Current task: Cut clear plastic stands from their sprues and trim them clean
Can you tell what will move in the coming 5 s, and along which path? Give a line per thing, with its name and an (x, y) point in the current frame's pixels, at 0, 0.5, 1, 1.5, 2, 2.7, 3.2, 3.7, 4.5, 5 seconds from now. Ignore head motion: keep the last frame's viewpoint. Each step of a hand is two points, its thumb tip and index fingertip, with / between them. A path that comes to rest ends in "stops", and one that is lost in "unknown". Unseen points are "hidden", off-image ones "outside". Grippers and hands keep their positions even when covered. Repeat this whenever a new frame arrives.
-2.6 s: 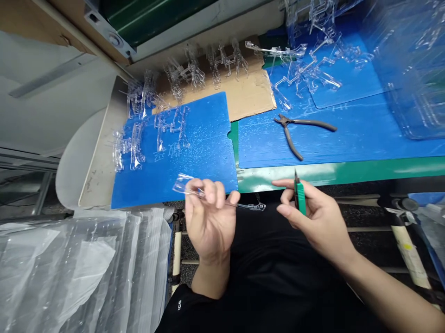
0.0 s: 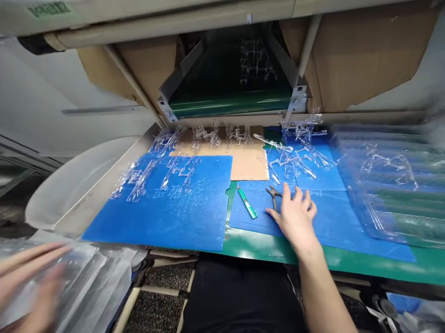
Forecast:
green utility knife: (246, 203) (246, 203) (246, 203) (241, 190) (243, 175) (246, 179) stops
grey-handled cutting pliers: (274, 196) (291, 217) (252, 202) (237, 186) (244, 213) (260, 271) (261, 270) (260, 273) (263, 275) (263, 274)
clear plastic stand: (245, 61) (236, 64) (228, 67) (97, 180) (155, 250) (241, 237) (246, 235) (244, 238) (247, 239) (249, 241)
clear plastic stand: (268, 64) (262, 71) (258, 78) (46, 144) (200, 232) (278, 229) (283, 229) (284, 232) (287, 234) (291, 239)
clear zigzag plastic sprue: (256, 57) (250, 62) (244, 67) (218, 134) (175, 244) (258, 232) (264, 233) (264, 236) (266, 238) (270, 241)
right hand: (269, 207)/(280, 190) (301, 225)/(302, 223) (258, 216)/(260, 209) (239, 201)/(245, 193) (238, 184)/(245, 179) (252, 285)/(255, 289) (257, 287)/(258, 289) (255, 288)/(256, 291) (257, 293)/(257, 292) (260, 294)/(260, 294)

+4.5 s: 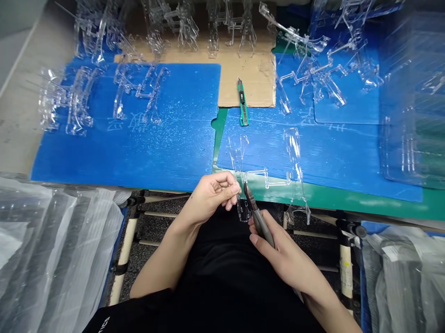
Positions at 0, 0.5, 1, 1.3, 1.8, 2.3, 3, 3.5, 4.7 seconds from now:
grey-handled cutting pliers: (257, 215) (257, 214) (256, 216) (258, 216) (280, 195) (347, 218) (284, 214) (283, 217) (293, 213)
clear plastic stand: (240, 180) (243, 182) (244, 185) (247, 184) (261, 151) (262, 144) stops
clear plastic stand: (296, 175) (300, 180) (296, 183) (300, 183) (319, 158) (317, 166) (280, 160) (288, 172) (308, 178)
clear zigzag plastic sprue: (267, 179) (270, 183) (270, 182) (274, 182) (296, 154) (294, 155) (309, 167) (317, 184) (336, 184)
left hand: (243, 186)/(235, 193) (248, 191)/(237, 196) (251, 190)/(239, 198) (257, 192)/(242, 198) (272, 155)/(253, 163) (302, 149)/(317, 149) (297, 173)/(270, 176) (306, 190)/(280, 189) (333, 191)/(299, 191)
right hand: (249, 231)/(249, 229) (252, 232)/(252, 231) (255, 239)/(255, 237) (255, 233)/(257, 237) (277, 210)/(277, 215) (330, 238)/(324, 237) (284, 228)/(280, 228) (283, 231)/(278, 231) (299, 227)/(291, 230)

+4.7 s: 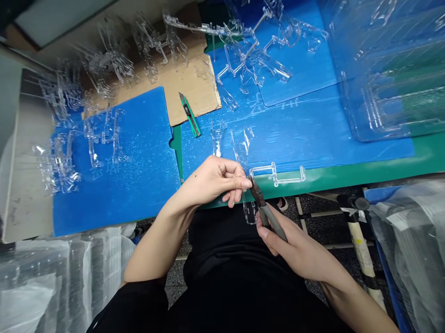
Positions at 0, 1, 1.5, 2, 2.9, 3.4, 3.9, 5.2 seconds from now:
green utility knife: (190, 116) (190, 116) (190, 116) (190, 116) (190, 116) (177, 116) (176, 170) (188, 223)
grey-handled cutting pliers: (264, 209) (340, 209) (308, 122) (311, 107) stops
clear plastic stand: (217, 142) (217, 142) (217, 142) (217, 142) (156, 193) (170, 194) (185, 197) (191, 231)
clear plastic stand: (246, 176) (267, 142) (267, 142) (252, 135) (159, 154) (153, 157) stops
clear zigzag plastic sprue: (276, 174) (308, 152) (51, 129) hidden hidden hidden hidden hidden
left hand: (265, 186)/(240, 193) (296, 160)/(301, 140) (35, 156)/(42, 153) unknown
right hand: (258, 225)/(257, 229) (325, 227)/(318, 230) (303, 140)/(320, 127) (234, 148)/(255, 158) (143, 163)/(166, 164) (173, 126)/(184, 111) (164, 182)/(167, 166) (182, 236)/(177, 213)

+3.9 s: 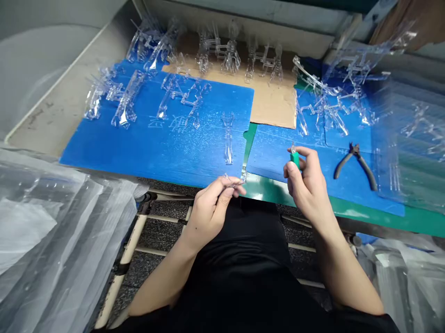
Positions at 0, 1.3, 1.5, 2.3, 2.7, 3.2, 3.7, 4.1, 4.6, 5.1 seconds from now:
green utility knife: (295, 161) (296, 204) (303, 209) (330, 223) (325, 222) (307, 196) (294, 226) (299, 232) (298, 231) (310, 209)
clear plastic stand: (233, 183) (242, 215) (247, 210) (258, 219) (256, 217) (254, 218) (257, 226) stops
left hand: (231, 190)/(242, 185) (276, 221)/(287, 219) (271, 211)/(281, 218) (283, 223)/(287, 238) (275, 219)/(285, 229) (272, 218)/(284, 226) (282, 226)/(287, 239) (286, 230)/(289, 241) (283, 229)/(285, 239) (284, 226)/(283, 237)
right hand: (287, 166)/(287, 155) (301, 210)/(289, 192) (303, 216)/(292, 197) (300, 225)/(302, 229) (299, 222)/(300, 231) (310, 203)/(294, 193) (306, 232)/(291, 213) (313, 240)/(296, 220) (308, 240)/(296, 223) (309, 216)/(302, 205)

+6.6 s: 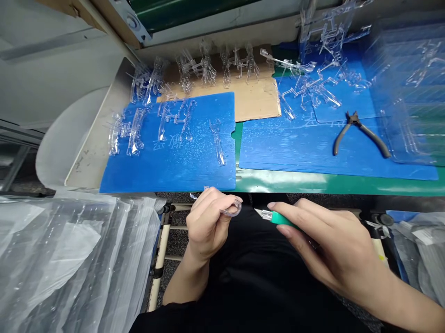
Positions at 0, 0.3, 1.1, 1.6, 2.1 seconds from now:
green utility knife: (277, 218) (275, 219) (274, 207) (290, 179) (284, 179)
clear plastic stand: (222, 205) (226, 204) (230, 200) (238, 206) (270, 233)
left hand: (236, 205)/(244, 202) (240, 205)/(249, 202) (244, 200)/(248, 200) (253, 210)/(258, 207) (313, 287)/(288, 265)
right hand: (282, 226)/(269, 208) (283, 228)/(268, 207) (280, 215)/(269, 200) (291, 184)/(284, 177) (256, 191)/(258, 186)

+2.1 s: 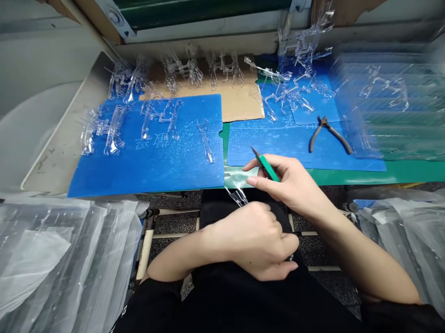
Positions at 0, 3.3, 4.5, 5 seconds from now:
green utility knife: (267, 166) (318, 180) (262, 190) (263, 190)
clear plastic stand: (205, 142) (218, 156) (219, 192) (220, 193)
left hand: (295, 262)/(274, 246) (216, 150)/(218, 143) (226, 183)/(235, 179) (229, 185)/(237, 181)
right hand: (243, 179)/(245, 175) (313, 183)/(303, 178) (263, 195)/(254, 180) (267, 196)/(257, 181)

